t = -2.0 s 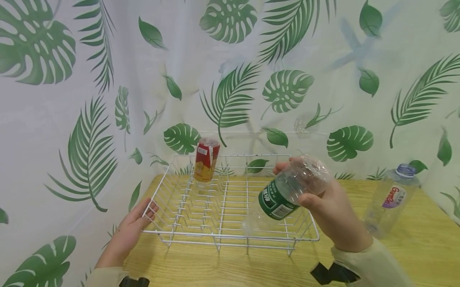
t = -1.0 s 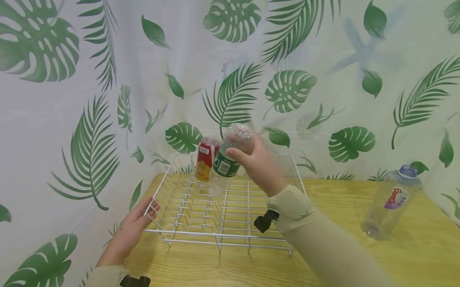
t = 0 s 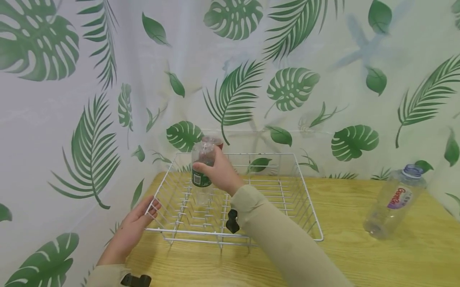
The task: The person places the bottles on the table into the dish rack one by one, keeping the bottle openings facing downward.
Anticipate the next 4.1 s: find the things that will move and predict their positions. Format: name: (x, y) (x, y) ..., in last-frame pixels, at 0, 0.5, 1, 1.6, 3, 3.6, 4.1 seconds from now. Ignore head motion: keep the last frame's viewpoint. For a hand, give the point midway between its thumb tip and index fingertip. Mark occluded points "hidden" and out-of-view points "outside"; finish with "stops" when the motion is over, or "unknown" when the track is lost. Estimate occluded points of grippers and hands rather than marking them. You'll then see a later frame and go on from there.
right hand: (210, 153) (213, 153) (218, 154) (226, 149) (292, 149) (349, 169) (414, 180)

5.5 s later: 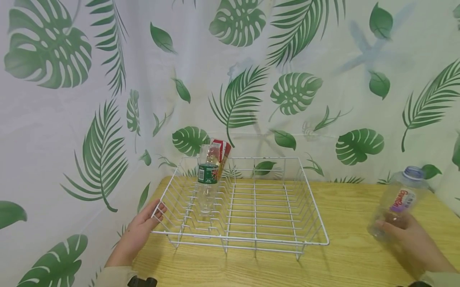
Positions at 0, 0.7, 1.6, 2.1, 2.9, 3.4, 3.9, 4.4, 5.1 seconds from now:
clear Ganten bottle with purple neck: (397, 205) hidden (363, 183) (341, 184) (299, 215) (281, 235) (273, 253) (271, 262) (272, 259)
left hand: (173, 200) (174, 200) (170, 197) (178, 190) (224, 202) (245, 223) (261, 239) (265, 249) (264, 247)

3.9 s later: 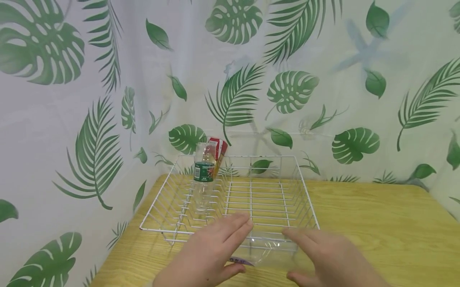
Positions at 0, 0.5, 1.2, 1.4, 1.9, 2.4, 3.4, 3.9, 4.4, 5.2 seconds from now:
clear Ganten bottle with purple neck: (266, 251) (265, 260) (265, 257) (265, 256) (264, 249) (267, 244) (280, 256) (285, 267) (283, 265) (296, 251)
left hand: (255, 238) (260, 248) (259, 246) (259, 245) (257, 241) (258, 239) (272, 252) (274, 254) (274, 252) (220, 200)
right hand: (287, 243) (279, 250) (278, 248) (278, 247) (285, 238) (297, 224) (300, 232) (288, 248) (290, 247) (304, 234)

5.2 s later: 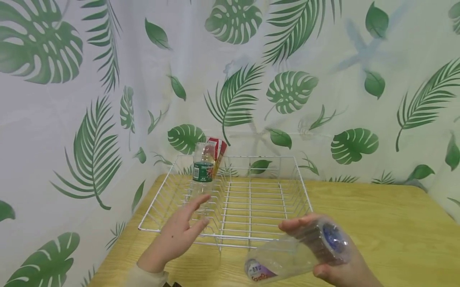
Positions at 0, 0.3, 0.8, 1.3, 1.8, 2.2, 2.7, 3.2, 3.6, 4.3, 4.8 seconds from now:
clear Ganten bottle with purple neck: (295, 252) (300, 248) (311, 239) (306, 224) (294, 210) (273, 194) (242, 182) (208, 179) (198, 187) (194, 190) (194, 197)
left hand: (219, 201) (183, 192) (164, 197) (164, 198) (167, 199) stops
right hand: (303, 235) (311, 231) (325, 222) (316, 205) (306, 190) (283, 171) (249, 159) (215, 156) (202, 163) (194, 168) (195, 177)

